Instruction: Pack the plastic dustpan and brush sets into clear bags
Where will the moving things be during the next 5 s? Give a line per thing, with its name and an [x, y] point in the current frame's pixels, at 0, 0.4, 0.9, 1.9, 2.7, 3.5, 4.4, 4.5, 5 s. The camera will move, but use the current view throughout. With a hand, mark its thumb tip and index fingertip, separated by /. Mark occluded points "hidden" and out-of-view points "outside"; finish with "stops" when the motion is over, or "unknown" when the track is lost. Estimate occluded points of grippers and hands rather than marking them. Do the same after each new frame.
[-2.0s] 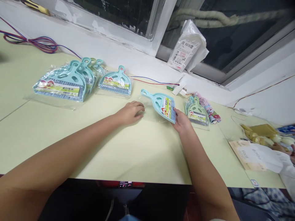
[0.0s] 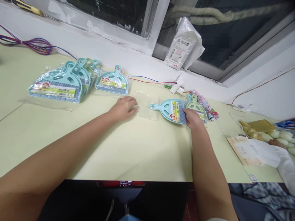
light blue dustpan and brush set: [172, 110] [167, 112] [168, 112] [162, 110] [155, 113] [154, 112] [156, 108] stops
clear plastic bag: [145, 106] [138, 106] [138, 105] [138, 101] [138, 101] [138, 103] [140, 105] stops
left hand: [137, 109]/[138, 106] [147, 120]/[146, 115] [147, 119]/[144, 114] [146, 120]/[145, 110] [144, 118]/[146, 110] [145, 119]/[148, 109] [128, 96]/[131, 93] [128, 97]/[130, 95] [132, 98]/[132, 96]
right hand: [181, 110]/[182, 109] [177, 111]/[176, 110] [177, 110]/[177, 111] [174, 110]/[172, 111] [167, 114]/[164, 114] [163, 113]/[163, 113] [165, 110]/[167, 111] stops

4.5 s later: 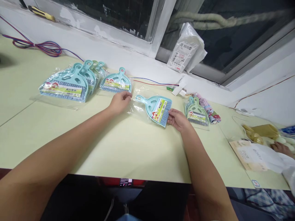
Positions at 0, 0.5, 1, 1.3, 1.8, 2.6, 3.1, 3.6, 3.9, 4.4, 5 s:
light blue dustpan and brush set: [157, 109] [156, 110] [156, 110] [158, 106] [157, 107] [157, 108] [156, 106] stops
left hand: [130, 98]/[133, 96] [135, 99]/[135, 97] [138, 99]/[137, 98] [137, 98]/[136, 97] [136, 98]/[136, 97] stops
right hand: [167, 112]/[169, 112] [167, 111]/[169, 112] [167, 111]/[168, 111] [175, 105]/[170, 106] [172, 106]/[169, 106] [170, 105]/[166, 105] [170, 105]/[168, 107] [163, 116]/[168, 102] [160, 115]/[168, 101] [163, 113]/[170, 101] [171, 104]/[165, 106]

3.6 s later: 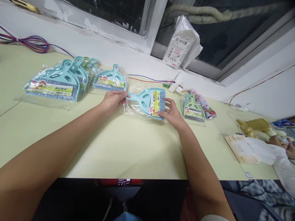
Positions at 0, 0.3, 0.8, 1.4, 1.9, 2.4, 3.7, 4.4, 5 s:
clear plastic bag: [140, 103] [141, 103] [141, 102] [141, 102] [142, 103] [142, 102] [143, 103] [146, 103] [148, 103]
right hand: [159, 114]/[164, 100] [156, 113]/[164, 99] [159, 111]/[166, 98] [167, 101]/[162, 104] [161, 104]/[159, 105] [165, 103]/[161, 104] [164, 104]/[163, 107] [165, 105]/[167, 108] [169, 103]/[168, 104]

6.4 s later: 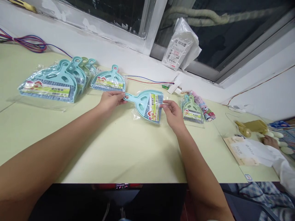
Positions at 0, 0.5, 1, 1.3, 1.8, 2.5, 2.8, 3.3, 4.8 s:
light blue dustpan and brush set: [149, 105] [148, 105] [148, 105] [146, 105] [143, 111] [138, 109] [137, 109] [135, 109] hidden
clear plastic bag: [149, 106] [149, 106] [149, 106] [147, 106] [144, 114] [139, 112] [139, 112] [137, 112] hidden
left hand: [127, 95]/[126, 95] [126, 94]/[125, 94] [127, 95]/[125, 95] [125, 95]/[123, 94] [123, 96]/[122, 95] [117, 91]/[117, 90] [117, 92]/[116, 91] [114, 91]/[115, 90] unknown
right hand: [163, 105]/[162, 103] [160, 109]/[160, 109] [159, 108]/[160, 108] [166, 105]/[166, 106] [174, 104]/[172, 105] [156, 119]/[155, 122] [156, 121]/[157, 124] [158, 117]/[159, 122] [160, 113]/[159, 119]

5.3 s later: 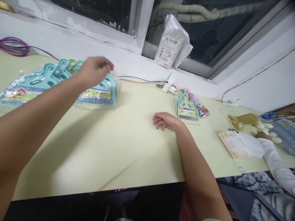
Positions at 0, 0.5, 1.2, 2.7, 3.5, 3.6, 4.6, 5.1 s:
green dustpan and brush set: [187, 108] [187, 108] [187, 108] [184, 110] [136, 125] [137, 122] [141, 114] [142, 114]
clear plastic bag: [187, 112] [187, 112] [187, 112] [184, 114] [137, 129] [137, 125] [140, 116] [140, 116]
left hand: [111, 71]/[112, 71] [85, 108]/[84, 109] [138, 128]/[129, 134] [135, 124]/[123, 129] [119, 103]/[121, 107] [117, 102]/[119, 105] [125, 103]/[123, 108] [124, 103]/[123, 107]
right hand: [154, 114]/[154, 119] [154, 114]/[154, 119] [154, 115]/[154, 119] [183, 98]/[186, 98] [148, 107]/[148, 107] [155, 109]/[156, 114] [148, 117]/[149, 115] [149, 116]/[149, 115]

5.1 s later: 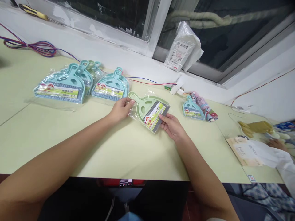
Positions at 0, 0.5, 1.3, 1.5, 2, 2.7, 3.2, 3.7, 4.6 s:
green dustpan and brush set: [152, 112] [152, 112] [147, 120] [151, 119] [181, 110] [164, 110] [159, 112] [171, 107] [169, 110]
clear plastic bag: [150, 114] [148, 114] [139, 121] [133, 117] [136, 116] [143, 119] [144, 120] [144, 119] [140, 120]
left hand: [136, 101]/[133, 105] [135, 98]/[131, 99] [130, 100]/[129, 103] [127, 97]/[125, 100] [124, 96]/[123, 97] [138, 119]/[139, 113] [138, 111]/[138, 104] [137, 110]/[138, 109] [136, 113]/[129, 118]
right hand: [158, 115]/[158, 114] [158, 115]/[158, 114] [155, 122]/[153, 118] [160, 119]/[158, 116] [188, 114]/[186, 111] [171, 113]/[169, 111] [166, 114]/[165, 112] [176, 111]/[177, 110] [175, 112]/[178, 116]

